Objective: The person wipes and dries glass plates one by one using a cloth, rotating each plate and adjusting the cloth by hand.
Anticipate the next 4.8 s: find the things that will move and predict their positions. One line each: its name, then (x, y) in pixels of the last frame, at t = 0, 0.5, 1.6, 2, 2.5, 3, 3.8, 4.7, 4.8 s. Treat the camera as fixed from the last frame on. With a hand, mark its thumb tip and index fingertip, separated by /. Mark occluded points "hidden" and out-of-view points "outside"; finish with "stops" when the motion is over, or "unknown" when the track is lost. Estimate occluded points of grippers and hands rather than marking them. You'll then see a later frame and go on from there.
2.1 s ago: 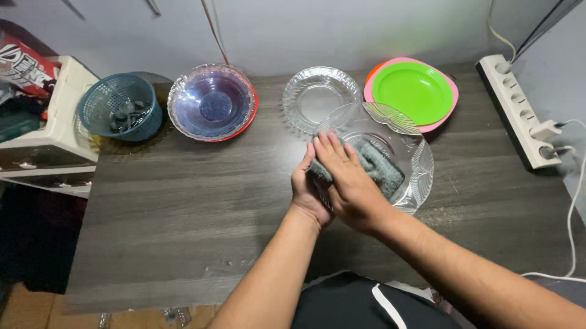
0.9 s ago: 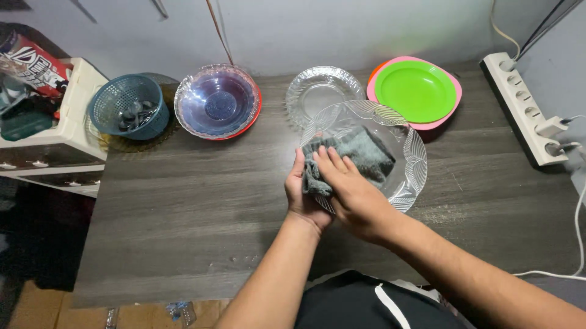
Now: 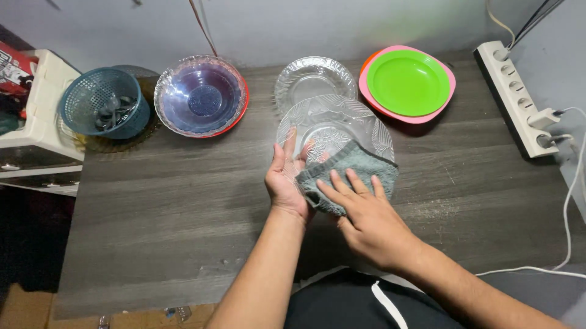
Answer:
clear glass plate with leaf-patterned rim: (335, 152) (355, 159) (367, 164) (352, 164) (341, 155) (349, 160) (355, 159) (334, 156) (353, 156)
grey-green cloth: (350, 176) (336, 116) (345, 150) (381, 129) (344, 175) (350, 114) (338, 161) (344, 174) (335, 165)
left hand: (275, 144)/(297, 129) (288, 143)/(317, 128) (297, 152)/(321, 137) (290, 148)/(309, 134) (283, 147)/(304, 133) (289, 145)/(308, 132) (289, 145)/(312, 135) (276, 151)/(295, 135) (285, 148)/(311, 137)
right hand: (342, 220)/(321, 181) (325, 162)/(309, 118) (324, 186)/(315, 144) (360, 159)/(362, 115) (325, 214)/(320, 174) (333, 158)/(326, 116) (317, 201)/(312, 159) (334, 218)/(326, 181) (320, 209)/(310, 170)

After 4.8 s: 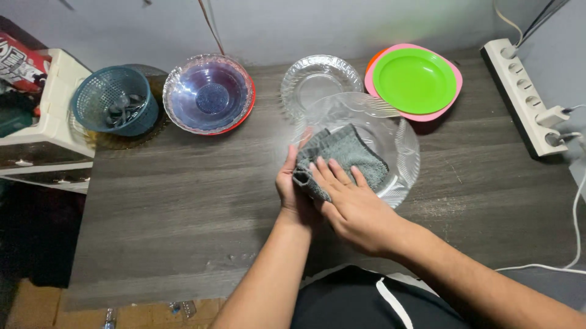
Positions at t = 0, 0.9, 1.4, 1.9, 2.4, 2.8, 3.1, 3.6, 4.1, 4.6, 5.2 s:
clear glass plate with leaf-patterned rim: (357, 153) (342, 159) (366, 165) (351, 164) (353, 158) (358, 162) (344, 160) (358, 163) (350, 165) stops
grey-green cloth: (340, 162) (377, 148) (348, 148) (376, 133) (343, 168) (360, 122) (371, 144) (332, 166) (368, 133) (341, 174) (377, 125)
left hand: (289, 146)/(315, 135) (280, 143)/(299, 128) (303, 149)/(331, 141) (289, 147)/(308, 134) (292, 145)/(314, 130) (295, 146)/(316, 132) (282, 148)/(301, 134) (298, 157)/(318, 142) (288, 152)/(307, 138) (291, 150)/(313, 135) (288, 146)/(306, 132)
right hand: (325, 206)/(314, 168) (370, 193)/(368, 155) (332, 190)/(323, 150) (364, 169)/(364, 130) (332, 205)/(320, 186) (344, 159)/(339, 123) (361, 182)/(359, 157) (327, 210)/(318, 190) (359, 169)/(361, 127) (339, 220)/(327, 182) (370, 166)/(365, 124)

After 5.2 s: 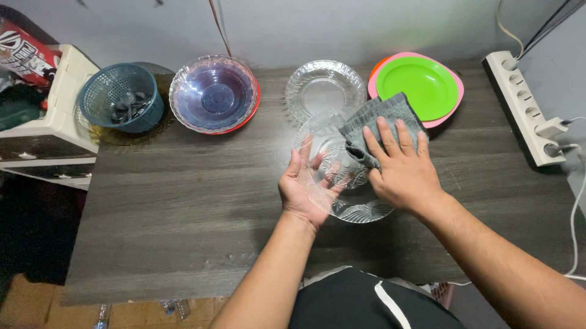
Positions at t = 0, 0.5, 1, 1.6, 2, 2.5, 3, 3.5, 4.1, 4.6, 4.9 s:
clear glass plate with leaf-patterned rim: (352, 165) (369, 162) (360, 162) (372, 156) (368, 165) (354, 161) (357, 158) (364, 157) (343, 156) (380, 168) (364, 163)
grey-green cloth: (382, 131) (350, 161) (392, 120) (350, 144) (393, 122) (345, 178) (384, 115) (350, 169) (375, 153) (356, 130) (394, 116)
left hand: (293, 149)/(311, 136) (306, 144)/(333, 134) (297, 143)/(316, 128) (305, 145)/(331, 134) (305, 144)/(324, 131) (298, 146)/(318, 133) (291, 142)/(310, 128) (302, 140)/(326, 132) (284, 143)/(302, 130) (315, 154)/(339, 137) (300, 145)/(319, 129)
right hand: (373, 171)/(369, 130) (335, 204)/(325, 160) (380, 155)/(377, 113) (336, 186)/(324, 140) (371, 162)/(368, 119) (337, 225)/(324, 180) (366, 156)/(364, 112) (335, 211)/(328, 165) (367, 194)/(367, 152) (338, 173)/(329, 125) (368, 158)/(367, 113)

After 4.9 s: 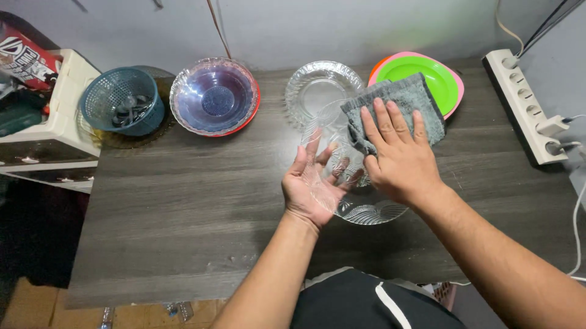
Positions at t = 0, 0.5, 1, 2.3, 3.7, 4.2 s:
clear glass plate with leaf-patterned rim: (364, 162) (372, 155) (354, 148) (340, 145) (357, 149) (333, 126)
grey-green cloth: (393, 114) (355, 159) (383, 110) (323, 152) (328, 159) (335, 119)
left hand: (299, 145)/(318, 129) (305, 142)/(328, 126) (291, 136)/(308, 119) (280, 143)/(305, 127) (353, 186)/(336, 142) (357, 134)/(359, 110)
right hand: (368, 157)/(366, 112) (334, 208)/(329, 159) (364, 159)/(364, 119) (391, 122)/(369, 127) (420, 118)/(391, 128) (394, 93)/(372, 99)

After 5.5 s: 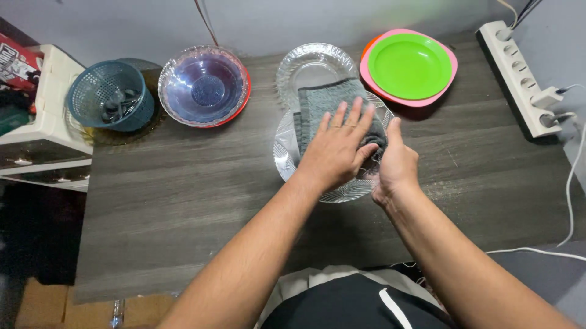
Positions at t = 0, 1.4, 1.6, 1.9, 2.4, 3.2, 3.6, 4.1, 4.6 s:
clear glass plate with leaf-patterned rim: (334, 146) (354, 128) (365, 126) (368, 120) (355, 131) (347, 139) (374, 120) (356, 128) (367, 126)
grey-green cloth: (338, 123) (349, 106) (331, 118) (369, 151) (332, 116) (355, 103) (341, 141) (370, 119) (338, 141)
left hand: (377, 147)/(370, 104) (366, 131)/(361, 89) (352, 142)/(339, 108) (386, 174)/(378, 141) (350, 139)/(339, 102) (365, 136)/(368, 86) (359, 167)/(347, 130) (384, 147)/(386, 102) (357, 168)/(344, 128)
right hand: (398, 117)/(372, 129) (423, 96)/(389, 106) (428, 94)/(396, 105) (428, 93)/(398, 101) (417, 101)/(385, 110) (410, 101)/(379, 111) (438, 93)/(405, 100) (421, 99)/(389, 107) (428, 98)/(395, 105)

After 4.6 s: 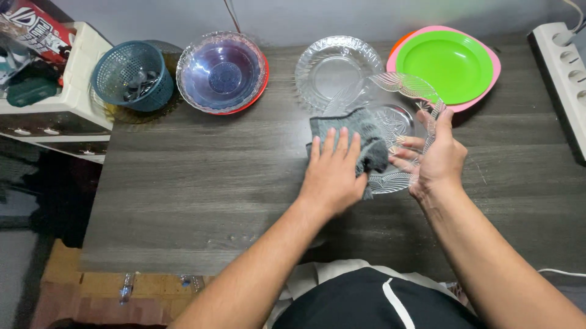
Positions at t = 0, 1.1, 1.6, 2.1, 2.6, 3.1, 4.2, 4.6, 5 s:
clear glass plate with leaf-patterned rim: (382, 133) (376, 143) (380, 137) (356, 149) (387, 135) (352, 151) (362, 143) (409, 106) (367, 126)
grey-green cloth: (348, 146) (387, 143) (364, 136) (375, 101) (370, 160) (361, 113) (386, 102) (356, 113) (391, 129)
left hand: (365, 177)/(356, 133) (412, 174)/(400, 130) (381, 175)/(369, 131) (379, 140)/(394, 85) (383, 200)/(378, 155) (371, 150)/(375, 97) (384, 142)/(412, 89) (358, 151)/(360, 101) (389, 168)/(416, 112)
right hand: (452, 111)/(417, 114) (449, 121)/(413, 122) (453, 117)/(418, 116) (434, 121)/(397, 124) (456, 124)/(424, 122) (417, 125)/(392, 128) (447, 119)/(407, 124) (500, 85)/(448, 89) (451, 98)/(418, 101)

